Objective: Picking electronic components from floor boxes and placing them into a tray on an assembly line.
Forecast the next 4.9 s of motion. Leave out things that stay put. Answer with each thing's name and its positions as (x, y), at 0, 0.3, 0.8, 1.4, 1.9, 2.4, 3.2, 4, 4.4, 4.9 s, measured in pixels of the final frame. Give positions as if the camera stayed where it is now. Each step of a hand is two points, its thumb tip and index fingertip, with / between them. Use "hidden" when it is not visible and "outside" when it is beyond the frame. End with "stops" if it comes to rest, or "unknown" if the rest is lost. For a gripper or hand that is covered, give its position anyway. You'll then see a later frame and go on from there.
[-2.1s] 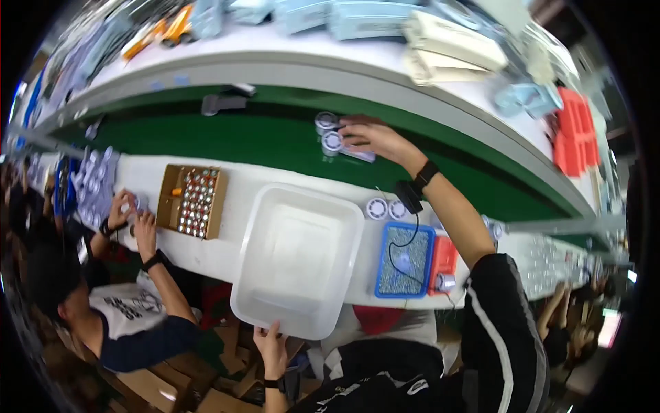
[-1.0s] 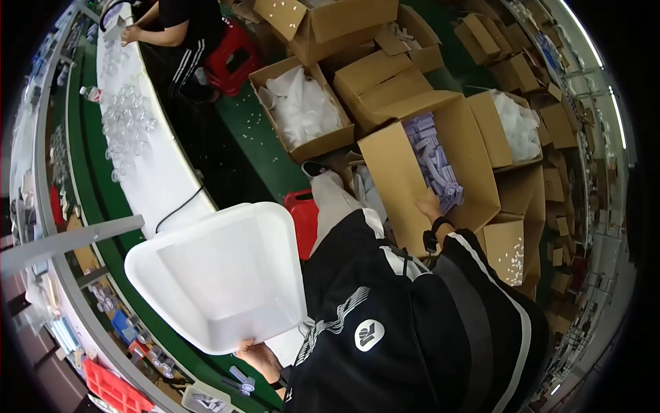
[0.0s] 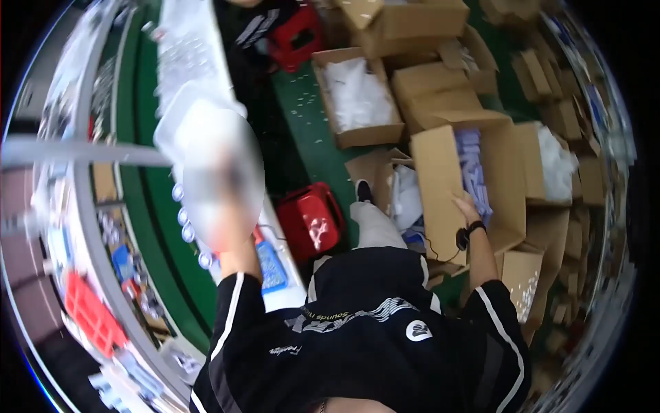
white plastic tray: (198, 124) (223, 117) hidden hidden hidden hidden hidden hidden hidden hidden
large white foam sheet: hidden hidden hidden hidden (468, 174) (466, 159) (489, 180) (462, 164) (450, 166) (451, 160)
left hand: (213, 151)/(222, 149) (231, 153)/(231, 161) (423, 143)/(423, 140) (489, 161)/(489, 157) (469, 161)/(472, 158) (458, 161)/(462, 160) (485, 184)/(486, 186) (481, 163)/(481, 163) (468, 169)/(477, 168) (461, 164)/(468, 164)
right hand: (450, 194)/(451, 192) (460, 199)/(457, 204) (464, 196)/(463, 201) (461, 172)/(467, 174) (466, 183)/(468, 181) (463, 179)/(466, 177) (496, 196)/(495, 197) (469, 172)/(474, 174) (464, 180)/(467, 177) (467, 171)/(467, 170)

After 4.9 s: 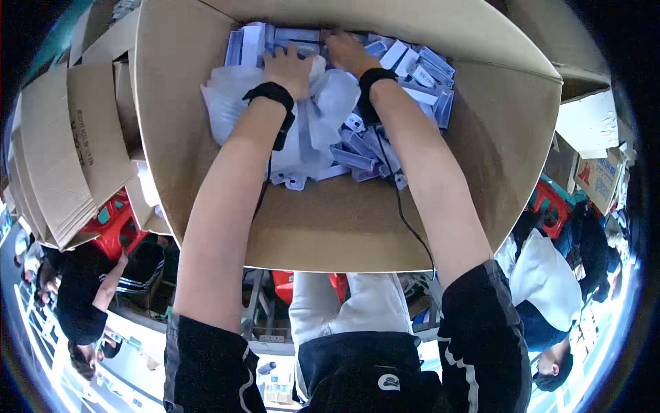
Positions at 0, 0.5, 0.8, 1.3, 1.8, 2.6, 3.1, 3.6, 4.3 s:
large white foam sheet: (289, 116) (296, 131) (287, 160) (252, 150) (300, 137) (308, 138) (318, 159) (330, 212) outside
left hand: (305, 86)/(311, 55) (292, 99)/(304, 81) (283, 143)/(290, 135) (298, 143)/(309, 134) (322, 108)/(319, 101) (315, 113)/(307, 91) (298, 128)/(290, 111) (350, 208)/(354, 177) outside
right hand: (328, 53)/(328, 47) (333, 98)/(334, 85) (304, 83)/(319, 75) (337, 158)/(344, 132) (329, 99)/(318, 78) (318, 108)/(321, 90) (311, 119)/(313, 103) (390, 191)/(378, 162) outside

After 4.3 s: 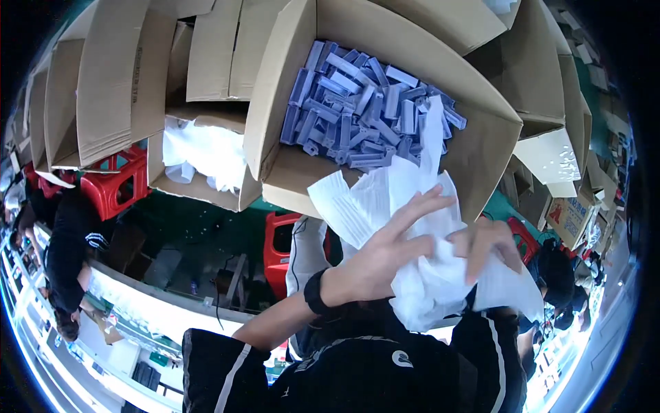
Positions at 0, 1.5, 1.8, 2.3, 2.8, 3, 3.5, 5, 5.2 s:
cardboard box of purple parts: (376, 114) (326, 140) (377, 124) (460, 170) (464, 187) (461, 190) (464, 194) (461, 190) (461, 185)
large white foam sheet: (423, 237) (209, 162) hidden hidden hidden hidden hidden hidden hidden
left hand: (419, 262)/(422, 235) (223, 183)/(214, 185) (183, 159)/(180, 150) (402, 189)/(411, 194) (395, 129)/(397, 127) (391, 160)/(387, 159) (369, 145)/(373, 147) (389, 174)/(393, 169) (395, 175)/(403, 184)
right hand: (453, 288)/(431, 259) (366, 143)/(368, 134) (418, 199)/(422, 190) (419, 216)/(425, 220) (418, 217)/(429, 217) (415, 216)/(428, 220) (415, 218)/(428, 223) (417, 219)/(427, 221) (416, 214)/(428, 218)

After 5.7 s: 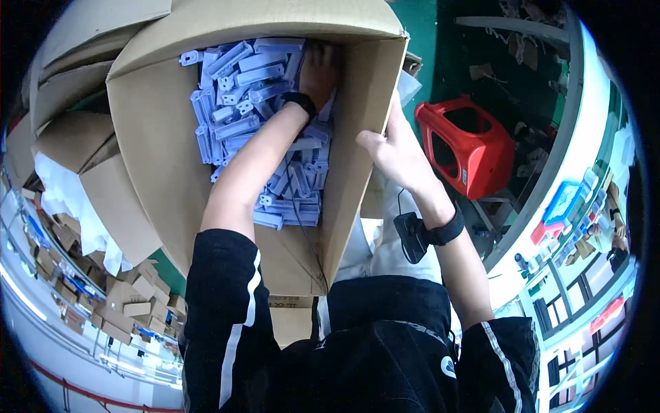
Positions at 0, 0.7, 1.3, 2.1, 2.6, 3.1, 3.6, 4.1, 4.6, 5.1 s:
cardboard box of purple parts: (258, 139) (254, 138) (246, 134) (246, 138) (266, 140) (275, 143) stops
small white foam sheet: hidden hidden hidden hidden hidden (287, 167) (263, 255) (234, 257) (291, 319) (358, 285)
left hand: (333, 70)/(335, 50) (339, 69)/(343, 53) (348, 69)/(347, 52) (298, 99)/(307, 79) (327, 137)/(323, 118) (294, 209)/(296, 176) (271, 288)/(267, 271) (229, 312)/(222, 303) (312, 318)/(291, 307) (366, 286)/(356, 283)
right hand: (363, 136)/(377, 74) (366, 140)/(375, 77) (366, 140)/(379, 77) (360, 137)/(388, 72) (371, 133)/(380, 73) (371, 135)/(379, 79) (331, 178)/(306, 123) (303, 192)/(290, 182) (306, 331)/(293, 313) (407, 291)/(390, 278)

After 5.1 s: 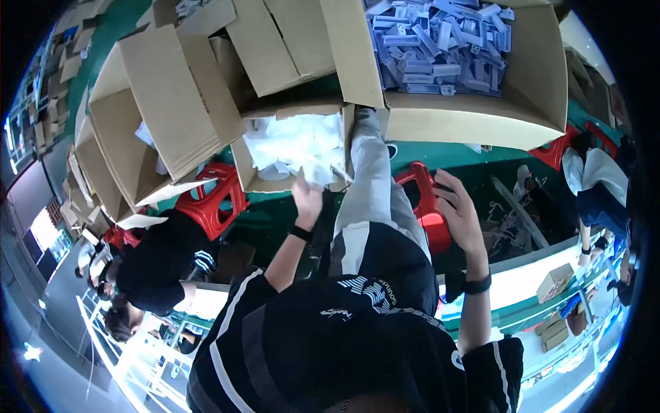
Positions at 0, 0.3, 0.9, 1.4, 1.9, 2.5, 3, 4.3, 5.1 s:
white plastic tray: hidden hidden hidden (350, 341) (332, 344) (562, 216) (569, 74) (493, 111) (495, 131)
cardboard box of purple parts: (449, 57) (449, 57) (449, 57) (449, 57) (449, 57) (449, 57) (449, 57) (491, 74) (563, 146)
small white foam sheet: (312, 168) (274, 150) hidden hidden hidden hidden hidden hidden hidden
left hand: (320, 177)/(312, 165) (287, 151)/(263, 151) (314, 100)/(311, 111) (451, 117)/(443, 103) (368, 17)/outside (544, 171)/(548, 140) (476, 77)/(475, 62) (544, 101)/(542, 80) (574, 211)/(580, 201)
right hand: (440, 199)/(440, 173) (457, 235)/(456, 223) (419, 331)/(418, 327) (329, 354)/(320, 362) (321, 317)/(331, 312) (507, 302)/(506, 300) (574, 165)/(591, 159) (508, 137)/(536, 129) (511, 162)/(507, 156)

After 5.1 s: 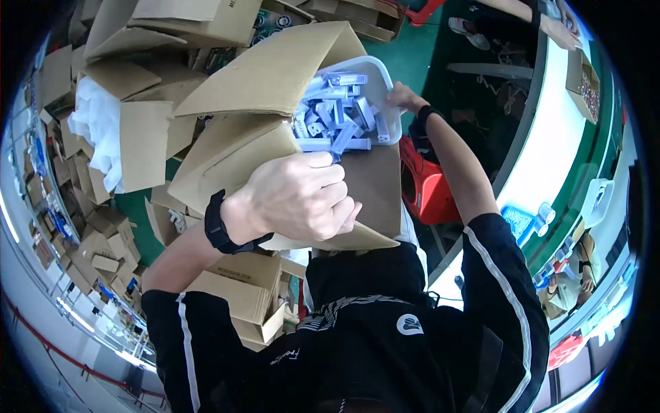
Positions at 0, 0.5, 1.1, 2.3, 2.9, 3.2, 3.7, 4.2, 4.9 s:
white plastic tray: (345, 105) (357, 103) (339, 103) (244, 94) (251, 88) (297, 57) outside outside (519, 10)
cardboard box of purple parts: (294, 139) (287, 136) (248, 131) (210, 150) (173, 121) (180, 95) outside hidden hidden
left hand: (348, 203)/(320, 207) (348, 250)/(305, 258) (210, 212)/(204, 222) (241, 204)/(234, 186) (197, 175)/(199, 168) (202, 150)/(192, 137) outside outside outside
right hand: (387, 100)/(385, 93) (404, 96)/(399, 92) (412, 66)/(404, 55) (284, 69)/(284, 63) (303, 84)/(305, 81) (367, 65)/(365, 59) (456, 57)/(453, 51) (493, 26)/(495, 34) (519, 18)/(516, 21)

